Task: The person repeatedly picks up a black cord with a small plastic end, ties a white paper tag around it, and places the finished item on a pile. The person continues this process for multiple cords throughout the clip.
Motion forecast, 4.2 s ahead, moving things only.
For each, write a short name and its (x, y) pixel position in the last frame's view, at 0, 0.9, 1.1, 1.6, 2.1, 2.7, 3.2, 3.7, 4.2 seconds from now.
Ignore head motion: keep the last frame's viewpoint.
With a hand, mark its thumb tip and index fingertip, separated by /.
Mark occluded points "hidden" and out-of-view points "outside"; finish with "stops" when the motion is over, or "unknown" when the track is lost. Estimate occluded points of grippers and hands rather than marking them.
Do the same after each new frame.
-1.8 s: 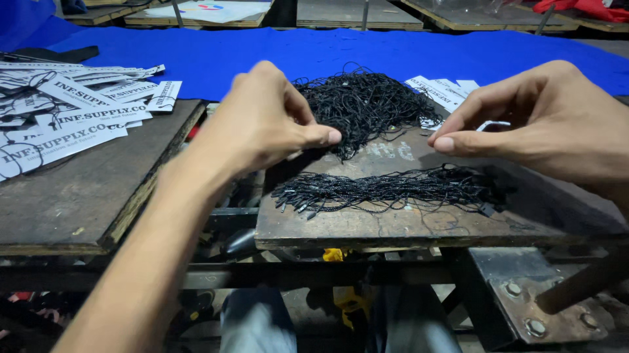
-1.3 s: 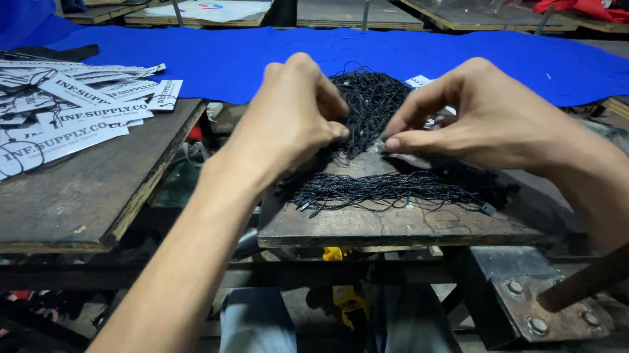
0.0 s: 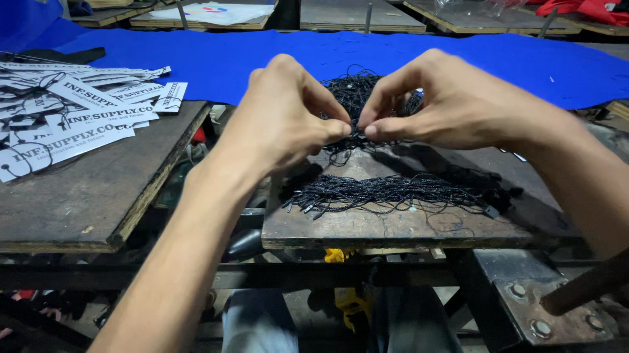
black cord with plastic end: hidden hidden hidden hidden (373, 125) (383, 116) (387, 109) (394, 117) (404, 123)
tangled heap of black cords: (354, 112) (361, 109) (364, 109) (369, 111) (366, 112) (369, 111) stops
left hand: (355, 132)/(354, 127) (362, 132)/(350, 144) (338, 133)/(352, 146) (363, 119)/(359, 141) (363, 115)/(362, 148) (381, 136)/(386, 125) (397, 111)/(383, 122) (381, 133)/(394, 103) (342, 125)/(334, 117)
right hand: (366, 135)/(367, 141) (388, 134)/(379, 131) (399, 125)/(389, 136) (391, 117)/(390, 114) (385, 131)/(375, 130) (380, 127)/(381, 125) (391, 120)/(382, 112) (399, 119)/(396, 118) (427, 124)/(427, 125)

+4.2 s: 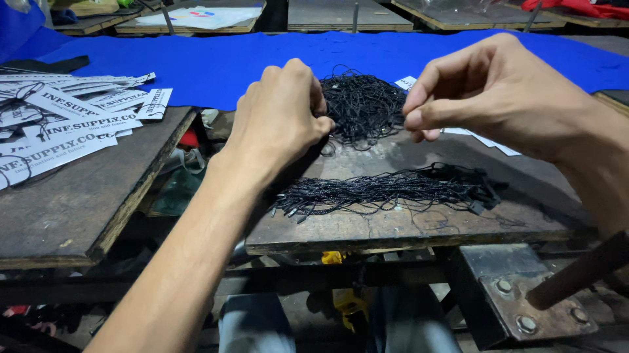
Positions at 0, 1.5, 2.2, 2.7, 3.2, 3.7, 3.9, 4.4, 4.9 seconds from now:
black cord with plastic end: (385, 122) (419, 120) (442, 112) (435, 107) (395, 123) (383, 167) (387, 181) hidden hidden
left hand: (325, 125)/(317, 118) (300, 137)/(315, 119) (342, 136)/(348, 136) (383, 157)/(378, 157) (304, 119)/(304, 141) (302, 177)/(270, 207) (298, 194)/(277, 219) (305, 144)/(301, 150) (314, 127)/(322, 141)
right hand: (408, 122)/(408, 123) (462, 113)/(465, 121) (500, 75)/(500, 78) (492, 74)/(493, 72) (473, 128)/(474, 125) (480, 173)/(484, 164) (480, 175)/(482, 169) (492, 165)/(486, 164) (394, 128)/(391, 132)

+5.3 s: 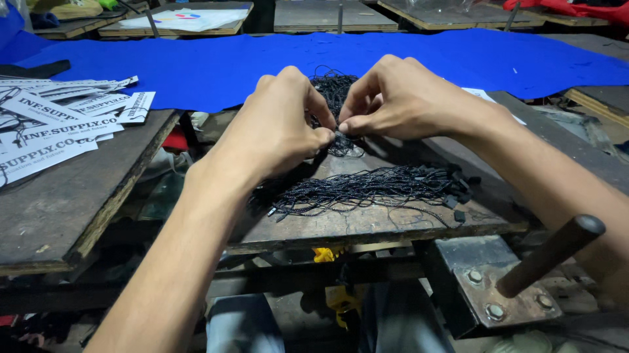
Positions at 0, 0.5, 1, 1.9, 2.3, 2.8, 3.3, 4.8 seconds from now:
tangled heap of black cords: (334, 109) (340, 110) (343, 115) stops
left hand: (331, 136)/(337, 136) (323, 126)/(324, 148) (332, 100)/(334, 123) (354, 93)/(336, 128) (338, 96)/(334, 125) (348, 92)/(343, 115) (359, 101)/(349, 111) (349, 84)/(339, 118)
right hand: (345, 127)/(347, 133) (351, 121)/(356, 129) (345, 109)/(349, 99) (349, 100)/(341, 95) (355, 104)/(360, 101) (352, 108)/(349, 101) (358, 100)/(352, 95) (357, 92)/(357, 109)

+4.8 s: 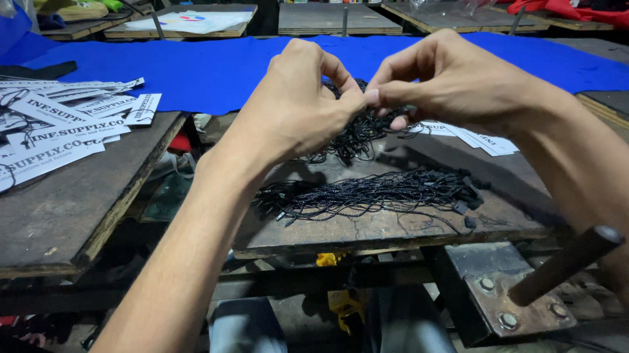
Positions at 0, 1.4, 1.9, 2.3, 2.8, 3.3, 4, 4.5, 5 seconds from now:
black cord with plastic end: (367, 102) (394, 119) (379, 120) (371, 122) (369, 126) (372, 139) (382, 181) hidden hidden
tangled heap of black cords: (356, 120) (348, 110) (343, 117) (336, 118) stops
left hand: (360, 90)/(349, 123) (294, 113)/(303, 122) (323, 113)/(321, 115) (301, 124)/(313, 130) (288, 136)/(302, 140) (297, 162)/(292, 162) (298, 202)/(287, 200) (302, 148)/(293, 168) (309, 149)/(312, 161)
right hand: (367, 97)/(366, 114) (426, 93)/(438, 111) (421, 129)/(435, 138) (427, 129)/(425, 135) (439, 125)/(432, 133) (459, 136)/(449, 136) (481, 180)/(462, 170) (470, 147)/(462, 148) (379, 145)/(376, 146)

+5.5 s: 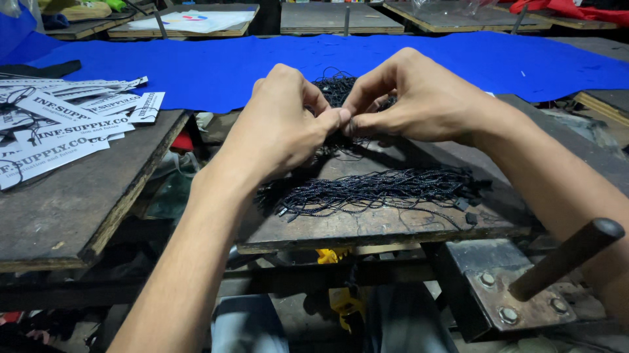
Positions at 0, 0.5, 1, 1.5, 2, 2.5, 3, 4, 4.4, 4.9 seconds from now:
left hand: (345, 113)/(329, 144) (305, 119)/(312, 126) (311, 136)/(327, 138) (332, 119)/(326, 136) (299, 113)/(315, 113) (360, 112)/(360, 106) (357, 92)/(351, 105) (355, 82)/(358, 101) (347, 86)/(346, 96) (340, 84)/(340, 98)
right hand: (348, 127)/(344, 132) (370, 96)/(365, 90) (365, 118)/(358, 127) (342, 130)/(339, 130) (366, 100)/(365, 97) (355, 103)/(356, 100) (362, 101)/(356, 90) (363, 86)/(358, 80) (366, 89)/(365, 86) (358, 92)/(364, 93)

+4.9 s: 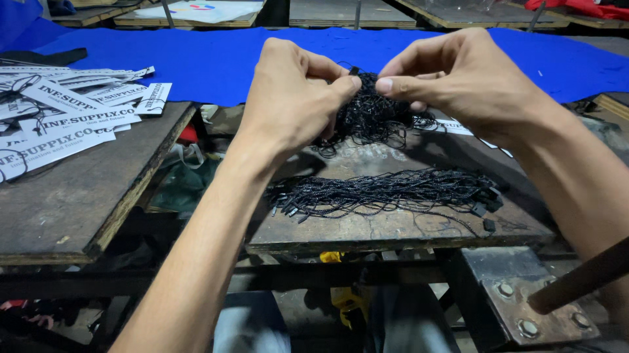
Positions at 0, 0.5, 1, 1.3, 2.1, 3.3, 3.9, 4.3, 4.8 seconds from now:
black cord with plastic end: hidden (367, 91) (378, 91) (376, 95) (408, 94) (410, 160) (404, 159) (424, 135) (406, 138)
tangled heap of black cords: (365, 111) (364, 114) (370, 118) (371, 120) (361, 106) (351, 107) stops
left hand: (357, 80)/(356, 95) (363, 79)/(362, 96) (387, 91)/(379, 95) (379, 93)/(378, 108) (322, 121)/(329, 131) (284, 156)/(288, 179) (371, 151)/(380, 164) (440, 147)/(417, 174) (340, 160)/(326, 177)
right hand: (375, 89)/(381, 90) (371, 100)/(373, 91) (378, 98)/(371, 84) (377, 97)/(372, 91) (446, 66)/(442, 70) (490, 118)/(487, 117) (438, 142)/(434, 144) (433, 124)/(425, 127) (479, 118)/(478, 125)

